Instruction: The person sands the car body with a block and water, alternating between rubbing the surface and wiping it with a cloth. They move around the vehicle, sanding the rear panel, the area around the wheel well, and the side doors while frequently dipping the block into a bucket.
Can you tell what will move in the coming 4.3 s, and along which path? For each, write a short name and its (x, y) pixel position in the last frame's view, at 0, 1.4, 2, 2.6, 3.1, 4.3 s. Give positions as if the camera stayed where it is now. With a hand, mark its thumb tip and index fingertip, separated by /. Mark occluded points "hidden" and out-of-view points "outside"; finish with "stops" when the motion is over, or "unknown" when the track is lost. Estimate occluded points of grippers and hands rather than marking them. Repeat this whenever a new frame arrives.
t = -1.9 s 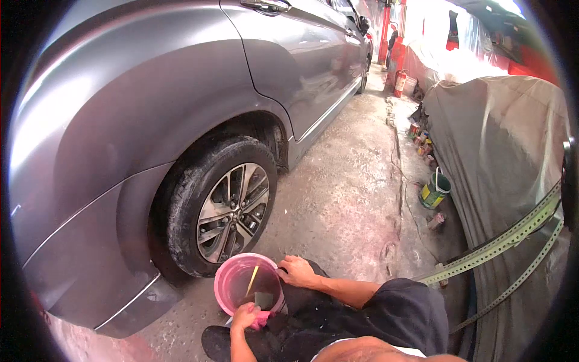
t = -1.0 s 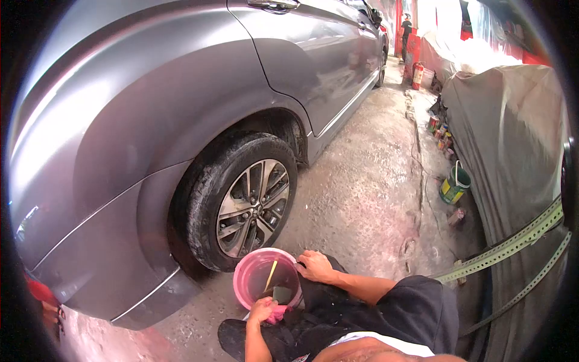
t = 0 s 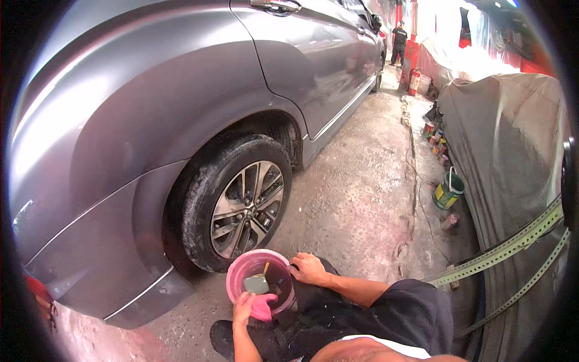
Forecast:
pink cloth: (262, 307) (267, 298) (266, 300) (266, 299) (261, 300) (266, 295)
right hand: (290, 266)/(293, 261) (264, 291)/(256, 288) (265, 294)/(257, 293) (265, 292)/(257, 289) (265, 287)/(262, 281) (303, 38)/(311, 47)

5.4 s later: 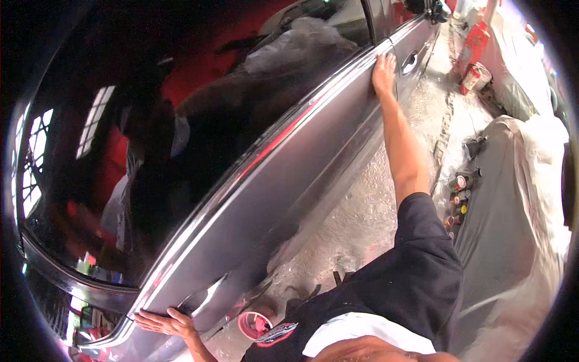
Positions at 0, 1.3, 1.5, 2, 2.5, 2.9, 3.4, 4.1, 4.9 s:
left hand: (169, 305)/(138, 309) (223, 252)/(186, 274) (217, 243)/(190, 270) unknown
right hand: (376, 56)/(382, 49) (341, 114)/(357, 93) (378, 74)/(389, 62) unknown

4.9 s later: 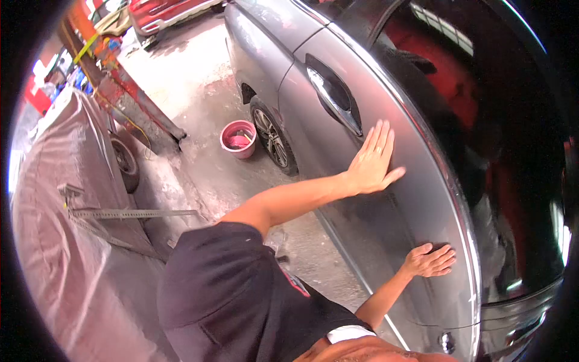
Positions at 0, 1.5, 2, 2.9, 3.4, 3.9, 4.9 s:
pink plastic bucket: (239, 138) hidden hidden (288, 234) stops
gray and yellow sanding block: hidden hidden hidden (285, 237) (290, 237) (292, 236) (427, 312)

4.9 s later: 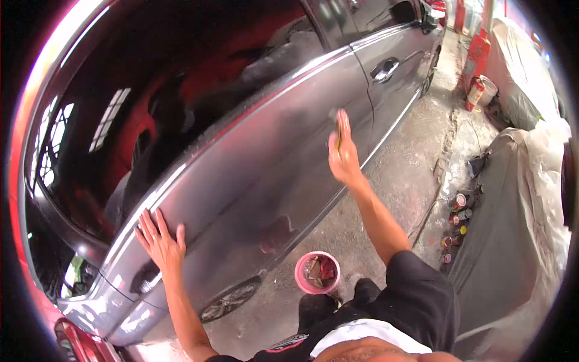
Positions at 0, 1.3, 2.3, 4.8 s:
gray and yellow sanding block: (337, 129) (353, 73) (333, 96) (256, 140)
right hand: (332, 132)/(341, 111) (324, 80)/(341, 67) (332, 88)/(338, 82) (245, 153)/(249, 125)

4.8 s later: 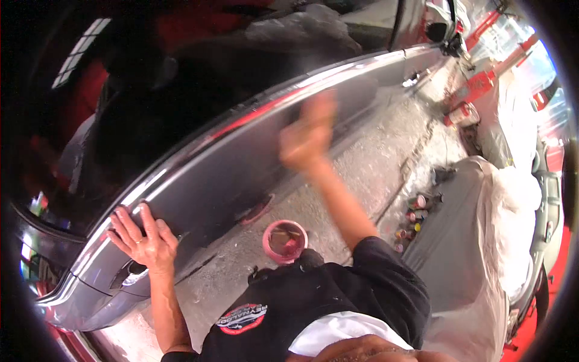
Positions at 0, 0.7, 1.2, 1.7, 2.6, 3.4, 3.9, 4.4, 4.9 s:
gray and yellow sanding block: (312, 118) (302, 130) (347, 104) (374, 91) (249, 157) (284, 161) (214, 182) (140, 243) (110, 286)
left hand: (152, 219)/(140, 200) (158, 216)/(137, 200) (156, 221)/(136, 202) (169, 211)/(137, 195) (121, 284)/(101, 282) (109, 276)/(87, 268) (110, 275)/(81, 270) (81, 293)/(66, 291) (82, 292)/(66, 289)
right hand: (291, 127)/(310, 98) (298, 123)/(324, 94) (350, 96)/(361, 81) (365, 92)/(375, 83) (230, 157)/(258, 126) (275, 160)/(301, 139) (202, 195)/(185, 171) (148, 247)/(116, 248) (117, 280)/(95, 282)

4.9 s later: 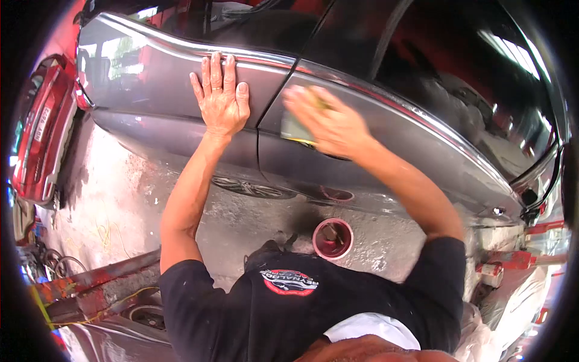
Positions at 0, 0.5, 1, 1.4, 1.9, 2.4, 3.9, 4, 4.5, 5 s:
gray and yellow sanding block: (303, 119) (436, 146) (392, 133) (470, 185) (464, 186) (439, 154) (471, 182) (480, 195) (487, 202) (486, 184)
left hand: (243, 81)/(231, 54) (244, 85)/(233, 57) (246, 85)/(234, 57) (245, 87)/(233, 58) (247, 85)/(234, 57) (247, 88)/(234, 59) (379, 144)/(395, 120) (396, 141)/(406, 112) (398, 118)/(393, 91) unknown
right hand: (318, 126)/(296, 97) (419, 136)/(443, 129) (369, 130)/(395, 113) (474, 170)/(479, 179) (460, 174)/(468, 182) (438, 151)/(457, 148) (469, 176)/(478, 175) (488, 186)/(489, 194) (494, 197)/(493, 205) (481, 178)/(492, 178)

